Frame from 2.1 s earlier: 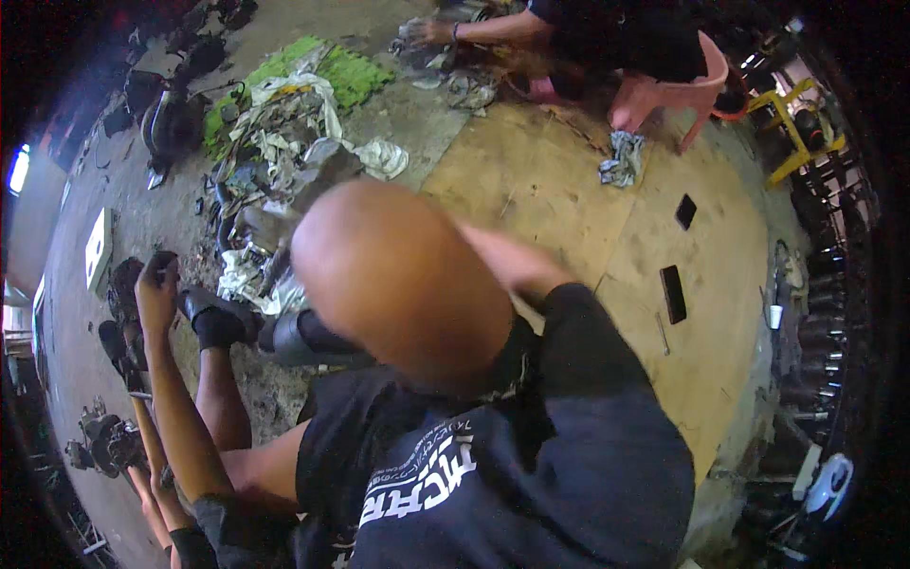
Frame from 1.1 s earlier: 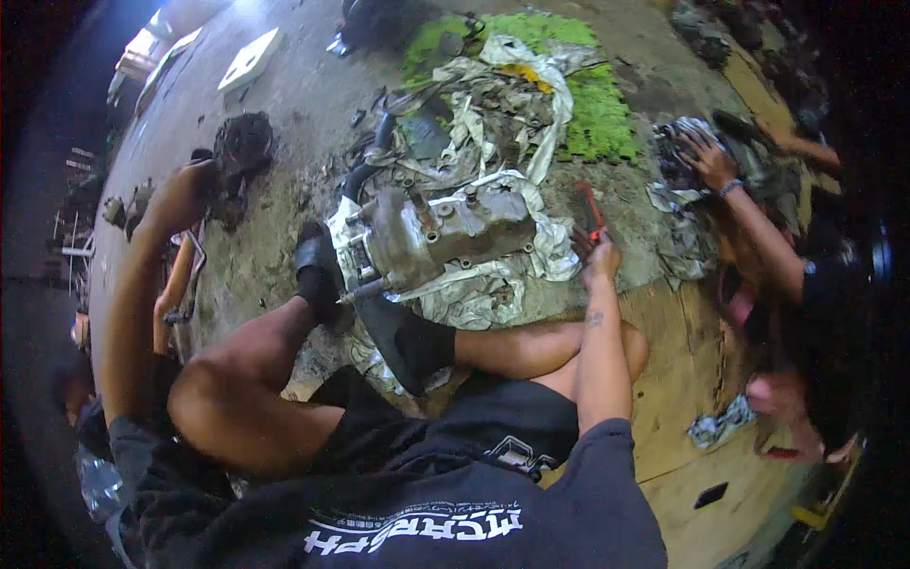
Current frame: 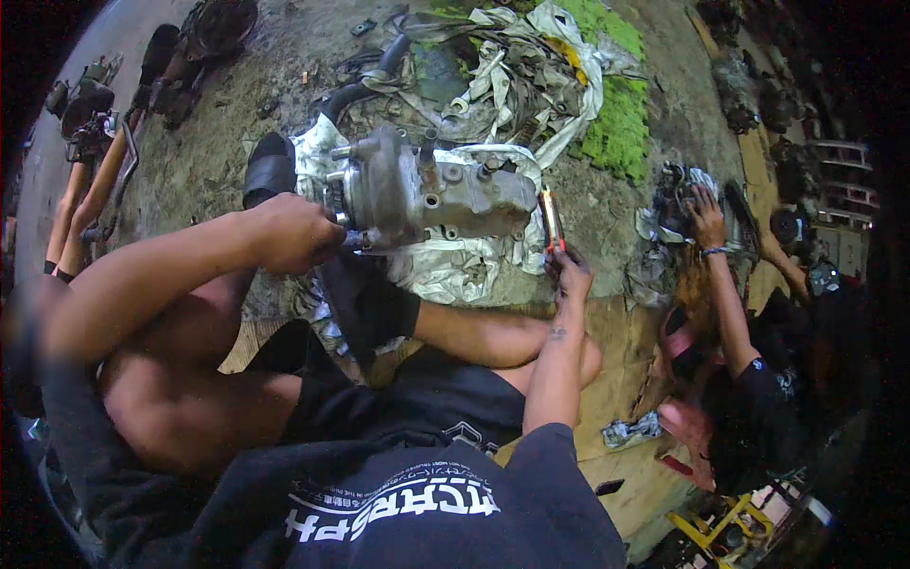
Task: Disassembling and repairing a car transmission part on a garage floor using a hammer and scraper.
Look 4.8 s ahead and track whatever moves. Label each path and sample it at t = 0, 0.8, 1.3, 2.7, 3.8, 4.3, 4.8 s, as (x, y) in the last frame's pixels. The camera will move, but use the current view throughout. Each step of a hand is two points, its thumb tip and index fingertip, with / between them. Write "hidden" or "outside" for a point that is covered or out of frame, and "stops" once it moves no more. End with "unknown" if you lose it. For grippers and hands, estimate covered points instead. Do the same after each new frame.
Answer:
long-handled wire brush: hidden hidden hidden (602, 252) (586, 258) (574, 169) (574, 187)
left hand: (313, 258)/(324, 242) (321, 259)/(339, 244) (331, 267)/(349, 252) (351, 261)/(355, 247) (324, 192)/(324, 169) (339, 181)/(345, 159) (350, 173)/(348, 165)
right hand: (557, 247)/(558, 242) (558, 184)/(572, 185) (518, 137)/(541, 140) (604, 255)/(601, 215) (576, 302)/(599, 267) (564, 198)/(574, 172) (574, 211)/(584, 193)

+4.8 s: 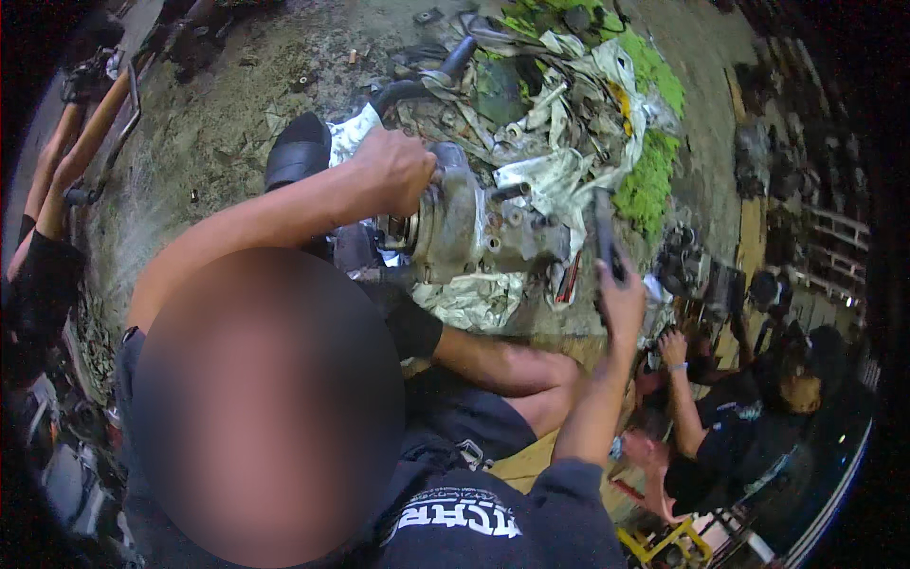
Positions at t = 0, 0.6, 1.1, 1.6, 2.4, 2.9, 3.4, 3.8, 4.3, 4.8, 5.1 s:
long-handled wire brush: (607, 242) (590, 255) (594, 241) (611, 234) (582, 306) (564, 251) (591, 292) (572, 242) (563, 222) (590, 218) (587, 246)
grey metal transmission part: (476, 225) (479, 225) (473, 220) (464, 221) (479, 234) (477, 232) (481, 229) (486, 232) (471, 225) (461, 226) (493, 232)
left hand: (401, 186)/(398, 175) (424, 180)/(419, 168) (423, 179)/(413, 171) (410, 181)/(400, 175) (429, 208)/(493, 157) (444, 254)/(485, 186) (437, 245)/(466, 181) (454, 252)/(480, 182) (448, 249)/(471, 183) (443, 247)/(468, 177) (461, 248)/(488, 178)
right hand: (603, 266)/(614, 249) (590, 270)/(604, 257) (601, 262)/(610, 253) (606, 263)/(618, 248) (577, 329)/(570, 335) (569, 273)/(560, 291) (587, 314)/(576, 331) (575, 260)/(568, 281) (578, 260)/(574, 280) (603, 239)/(590, 272) (577, 267)/(569, 289)

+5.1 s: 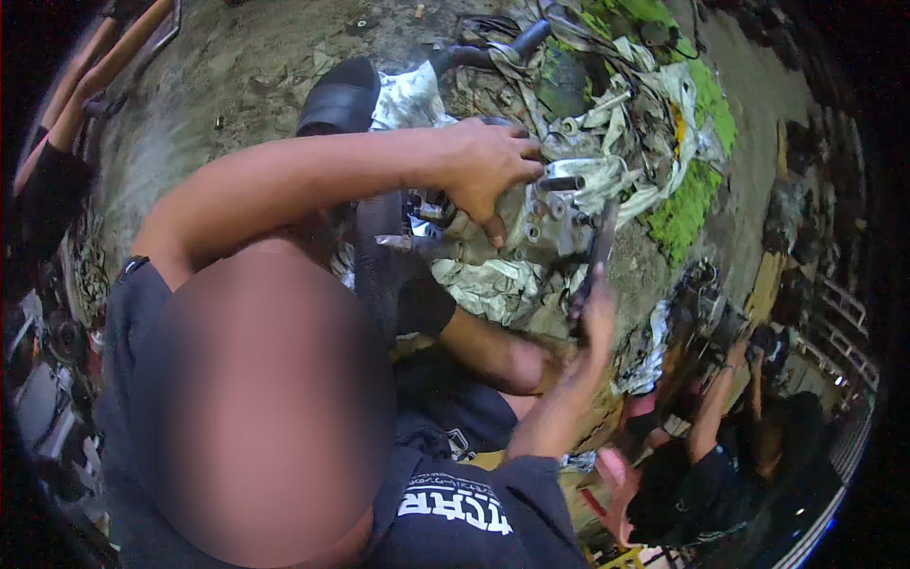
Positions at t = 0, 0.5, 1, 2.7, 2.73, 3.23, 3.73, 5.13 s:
long-handled wire brush: (601, 249) (596, 227) (622, 254) (584, 232) (593, 227) (595, 218) (617, 230) (602, 243)
grey metal transmission part: (516, 218) (493, 209) (506, 214) (499, 209) (509, 213) (506, 206) (497, 211) (507, 210)
left hand: (480, 227)/(519, 162) (464, 233)/(500, 166) (473, 234)/(508, 164) (480, 232)/(510, 163) (485, 234)/(515, 166) (479, 228)/(557, 156) (466, 227)/(549, 161) (473, 225)/(558, 165)
right hand: (588, 269)/(576, 289) (604, 255)/(591, 264) (610, 278)/(594, 295) (584, 280)/(595, 262) (584, 259)/(593, 243) (590, 252)/(600, 237) (612, 257)/(623, 235) (597, 261)/(606, 247)

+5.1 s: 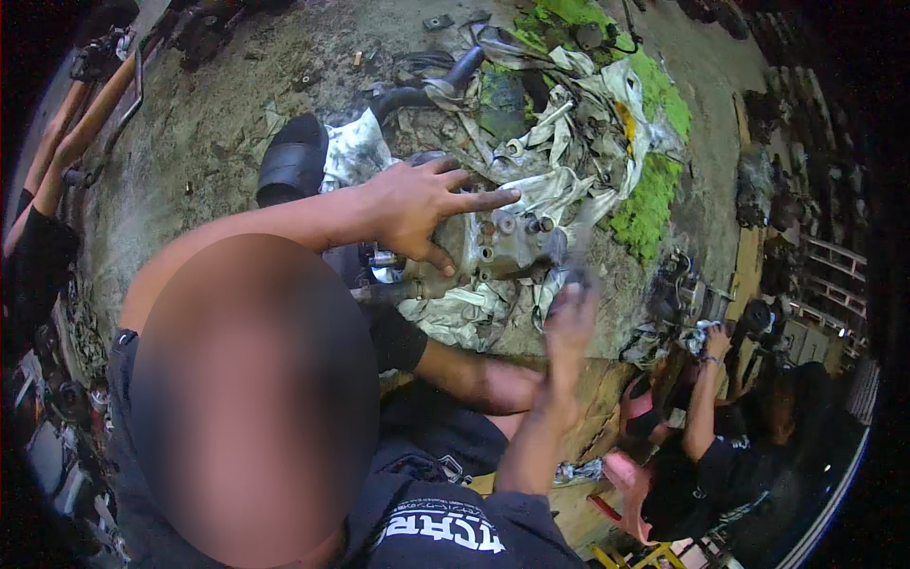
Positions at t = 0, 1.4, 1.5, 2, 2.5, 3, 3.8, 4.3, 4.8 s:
long-handled wire brush: (577, 263) (554, 220) (556, 239) (575, 220) (577, 212) (581, 204) (521, 223) (539, 201) (534, 207)
right hand: (573, 282)/(582, 267) (558, 244)/(564, 233) (551, 268)/(559, 252) (575, 243)/(584, 233) (585, 241)/(583, 229) (574, 235)/(583, 214) (522, 256)/(534, 227) (538, 237)/(549, 204) (528, 236)/(542, 208)

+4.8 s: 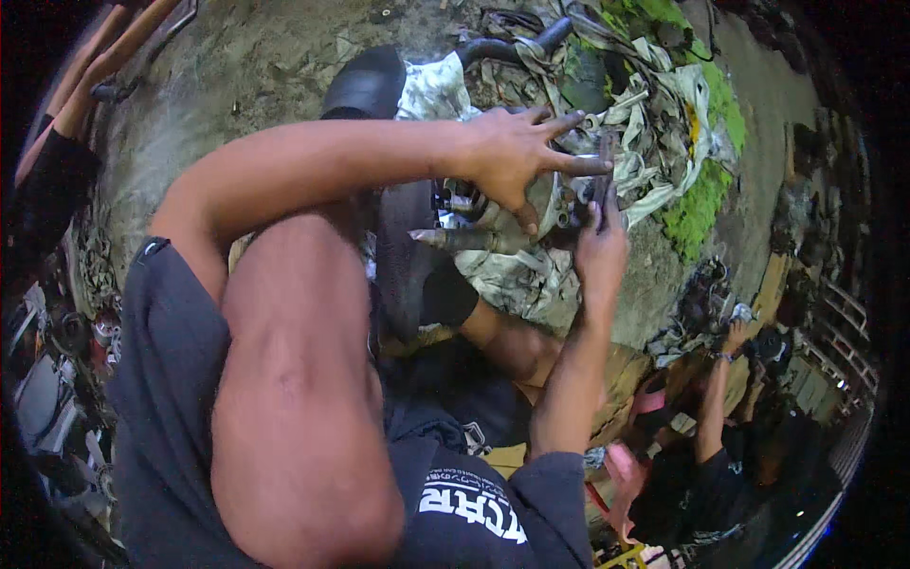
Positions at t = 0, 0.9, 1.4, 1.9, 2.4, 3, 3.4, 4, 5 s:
long-handled wire brush: (603, 178) (547, 251) (545, 238) (546, 225) (544, 218) (536, 251) (564, 247) (520, 284) (490, 262)
grey metal transmission part: (540, 209) (546, 217) (539, 193) (523, 177) (531, 182) (526, 196) (537, 198) (529, 194) (532, 187)
left hand: (525, 221)/(606, 171) (495, 198)/(583, 145) (553, 125)/(597, 132) (565, 118)/(564, 107) (568, 130)/(568, 110) (546, 147)/(554, 105) (513, 145)/(476, 103) (478, 118)/(472, 110) (482, 117)/(480, 103)
right hand: (594, 205)/(610, 181) (521, 285)/(542, 276) (513, 272)/(531, 266) (512, 259)/(532, 250) (517, 257)/(536, 250) (523, 270)/(537, 258) (535, 277)/(546, 271) (522, 323)/(510, 322) (491, 321)/(477, 331)

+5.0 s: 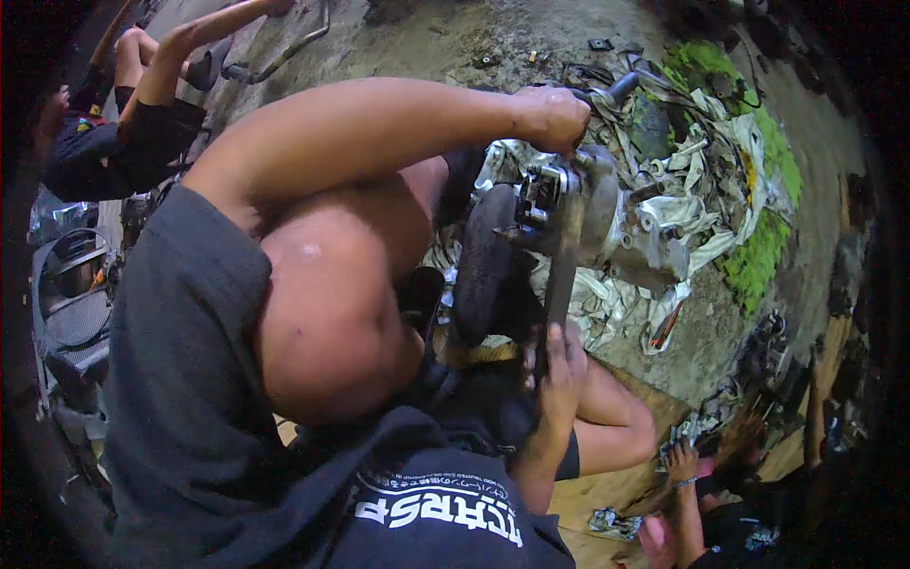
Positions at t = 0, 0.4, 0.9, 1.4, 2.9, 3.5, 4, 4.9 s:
long-handled wire brush: (562, 270) (530, 241) (575, 277) (590, 245) (600, 275) (581, 275) (587, 259) (612, 121)
grey metal transmission part: (604, 216) (603, 220) (599, 214) (580, 190) (606, 231) (608, 225) (607, 221) (583, 210)
left hand: (565, 150)/(564, 139) (567, 154)/(566, 143) (562, 151)/(563, 139) (568, 142)/(572, 131) (559, 151)/(559, 146) (569, 144)/(567, 135) (559, 139)/(557, 134) (508, 98)/(512, 98)
right hand: (557, 324)/(542, 336) (522, 291)/(514, 302) (554, 319)/(550, 326) (572, 294)/(579, 279) (590, 312)/(584, 322) (580, 330)/(599, 286) (596, 313)/(614, 266) (608, 164)/(620, 142)

